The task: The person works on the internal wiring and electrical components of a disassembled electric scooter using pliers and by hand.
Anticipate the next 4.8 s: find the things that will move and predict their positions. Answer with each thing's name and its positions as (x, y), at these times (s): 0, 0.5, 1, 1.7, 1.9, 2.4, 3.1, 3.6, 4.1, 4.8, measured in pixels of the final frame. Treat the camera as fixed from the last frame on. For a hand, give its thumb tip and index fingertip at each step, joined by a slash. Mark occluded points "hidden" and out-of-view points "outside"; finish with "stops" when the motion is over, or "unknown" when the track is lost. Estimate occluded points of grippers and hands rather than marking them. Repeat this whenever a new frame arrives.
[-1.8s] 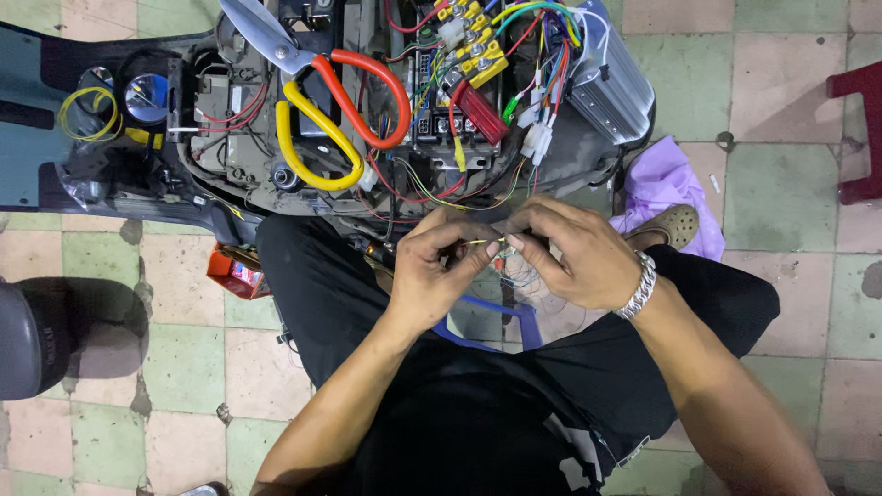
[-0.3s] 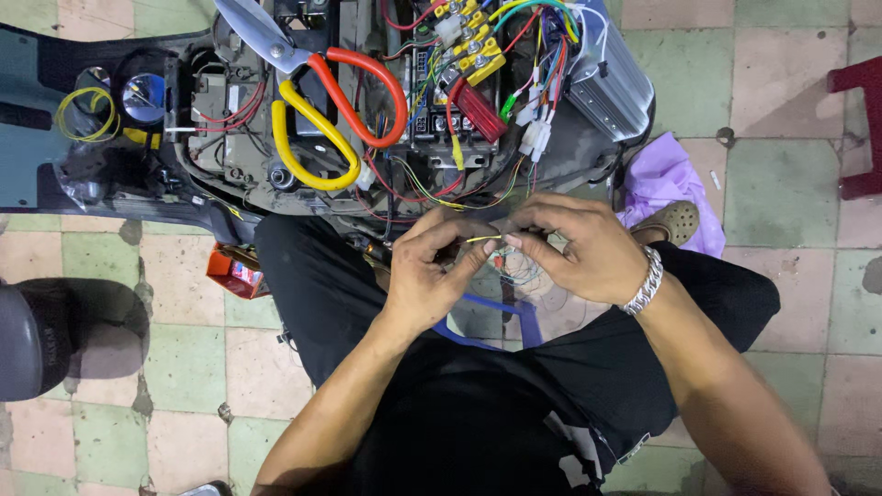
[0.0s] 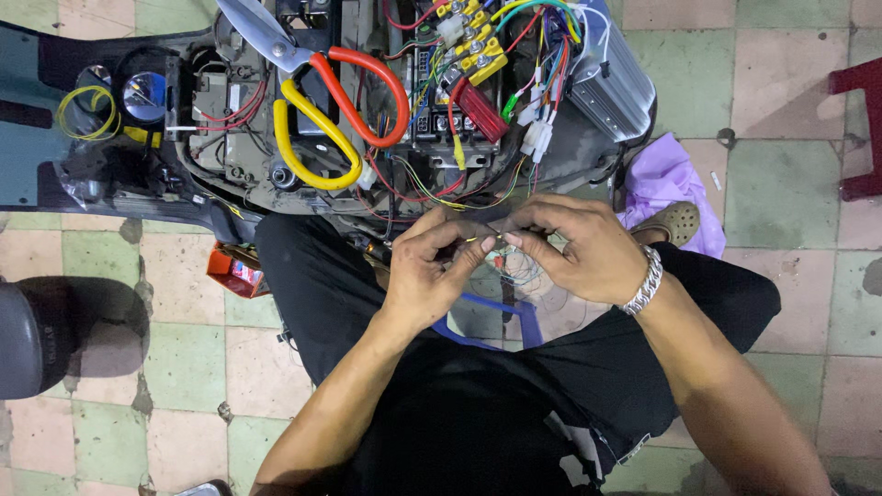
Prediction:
thin wire with yellow heat-shrink sleeve: (485, 238) (488, 238) (489, 236) (482, 240) (482, 240) (484, 237) (489, 239) (494, 254) (496, 275) (505, 275)
left hand: (490, 246)/(487, 230) (490, 242)/(488, 232) (488, 242)/(484, 234) (487, 247)/(484, 236) (487, 247)/(482, 234) (488, 247)/(485, 230) (491, 250)/(485, 240) (484, 267)/(481, 258) (492, 292)/(482, 291) (499, 298)/(486, 302)
right hand: (512, 244)/(510, 226) (511, 242)/(511, 224) (511, 247)/(507, 229) (512, 248)/(510, 232) (509, 248)/(506, 229) (511, 242)/(510, 224) (513, 246)/(510, 227) (507, 271)/(501, 262) (498, 260)/(493, 258) (509, 253)/(504, 256)

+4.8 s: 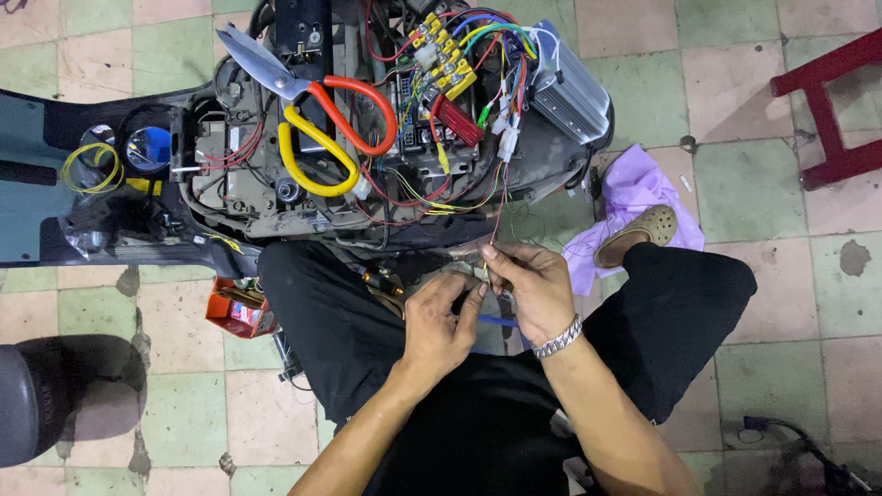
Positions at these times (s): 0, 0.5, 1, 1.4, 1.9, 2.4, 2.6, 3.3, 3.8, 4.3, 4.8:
red lighter: (459, 121) (459, 121) (459, 121) (459, 121) (469, 109) (545, 176) (553, 245) (512, 254) (511, 256) (512, 259) (503, 269)
thin wire with yellow heat-shrink sleeve: (487, 270) (485, 263) (487, 242) (469, 243) (482, 230) (481, 234) (480, 229) (489, 239) stops
left hand: (482, 288)/(472, 293) (483, 290)/(472, 293) (479, 288)/(473, 290) (461, 283)/(459, 278) (459, 293)/(454, 288) (463, 279)/(459, 269) (466, 277)/(466, 276) (472, 288)/(472, 293) (478, 288)/(480, 291) (482, 288)/(474, 306) (479, 298)/(483, 308)
right hand: (488, 251)/(485, 256) (491, 245)/(486, 250) (486, 255)/(481, 258) (485, 242)/(498, 222) (469, 152)/(471, 139) (536, 208)/(545, 157) (554, 252)/(551, 229) (491, 247)/(508, 262) (488, 253)/(498, 250) (490, 249)/(511, 264) (481, 254)/(505, 267)

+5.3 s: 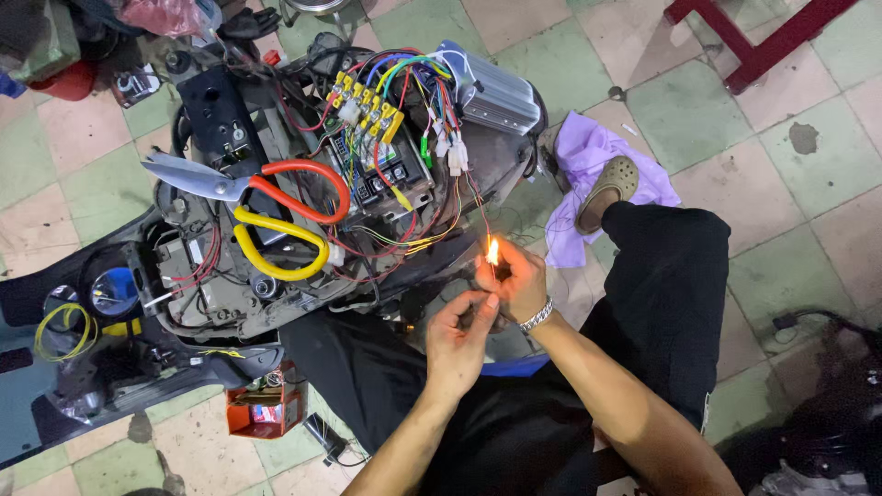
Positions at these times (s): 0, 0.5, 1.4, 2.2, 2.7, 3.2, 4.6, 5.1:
red lighter: (502, 269) (500, 260) (502, 252) (500, 255) (538, 240) (517, 255) (486, 248) (490, 225)
thin wire with yellow heat-shrink sleeve: (491, 247) (489, 246) (491, 245) (492, 247) (491, 248) (512, 216) stops
thin red wire with white connector: hidden hidden hidden hidden hidden (380, 280) (394, 279) (407, 266)
left hand: (494, 301)/(499, 308) (493, 300)/(498, 309) (495, 300)/(500, 306) (497, 298)/(502, 307) (498, 299)/(495, 295) (407, 278)/(398, 273) (361, 302)/(362, 293) (389, 289)/(386, 286)
right hand: (480, 260)/(490, 253) (482, 257)/(496, 255) (481, 240)/(498, 244) (480, 248)/(498, 246) (508, 238)/(512, 227) (487, 244)/(488, 230) (452, 259)/(445, 254) (459, 230)/(453, 229)

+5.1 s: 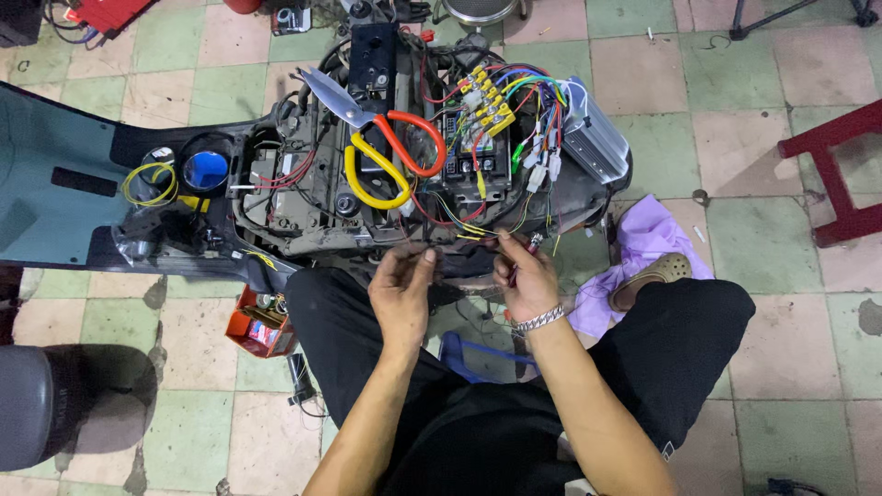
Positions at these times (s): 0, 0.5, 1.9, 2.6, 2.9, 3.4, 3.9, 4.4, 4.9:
scissors with yellow and orange handles: (371, 128) (371, 128) (371, 128) (371, 128) (371, 128) (371, 128) (368, 125) (358, 130) (337, 188)
red lighter: (532, 248) (525, 267) (470, 212) (496, 255) (494, 246) (490, 218) (465, 199) (442, 180) (460, 165)
thick red wire with yellow sleeves: (474, 212) (474, 212) (467, 201) (471, 207) (471, 207) (448, 210) (446, 192) (443, 174) (441, 156)
thin red wire with white connector: (448, 245) (428, 237) (430, 246) (404, 247) (392, 245) (394, 233) (385, 231) (374, 229) (374, 229)
left hand: (428, 252)/(425, 250) (419, 239)/(417, 231) (435, 279)/(428, 268) (417, 280)/(415, 273) (403, 274)/(397, 267) (402, 257)/(392, 244) (378, 122)/(364, 103) (337, 121)/(333, 115) (330, 168)/(326, 161)
right hand: (506, 236)/(500, 234) (512, 234)/(504, 239) (440, 207)/(447, 216) (472, 247)/(472, 250) (472, 235)/(476, 223) (468, 206)/(474, 193) (418, 203)/(428, 178) (426, 180)/(441, 163) (443, 153)/(454, 149)

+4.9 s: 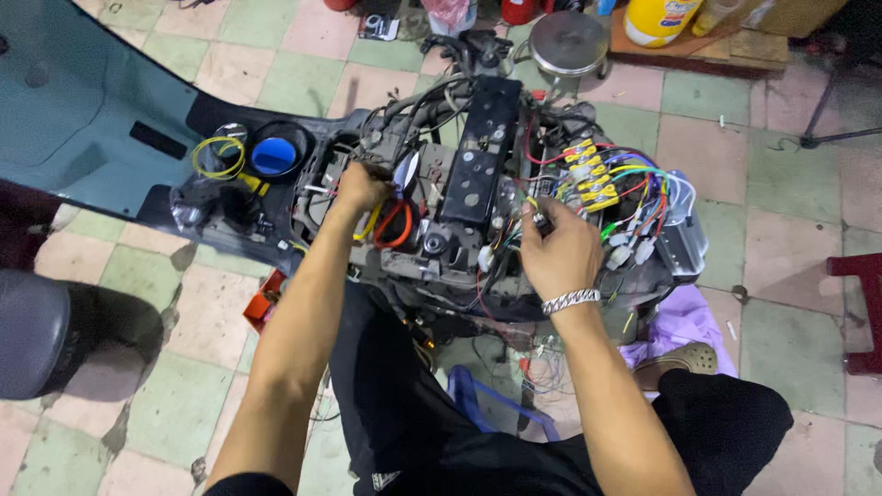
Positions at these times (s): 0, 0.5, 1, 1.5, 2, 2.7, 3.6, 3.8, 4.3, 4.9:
red lighter: (542, 220) (581, 193) (568, 200) (584, 221) (679, 370) (591, 276) (679, 215) (663, 277) (651, 331) (578, 354)
thick red wire with yellow sleeves: (524, 207) (534, 194) (543, 182) (549, 228) (585, 339) (552, 298) (624, 279) (600, 297) (644, 290) (606, 310)
left hand: (394, 180)/(391, 171) (523, 152)/(519, 147) (509, 178)/(509, 167) (516, 185)/(535, 172) (523, 157)/(523, 143) (541, 327)/(540, 300) (528, 308)/(521, 291) (525, 305)/(517, 291) (526, 315)/(521, 276) (492, 328)/(494, 312)
right hand: (528, 206)/(538, 203) (567, 188)/(573, 177) (550, 194)/(561, 181) (546, 215)/(546, 213) (638, 337)/(641, 335) (555, 269)/(558, 269) (635, 212)/(637, 222) (616, 283)/(614, 279) (664, 294)/(638, 303) (589, 321)/(559, 318)

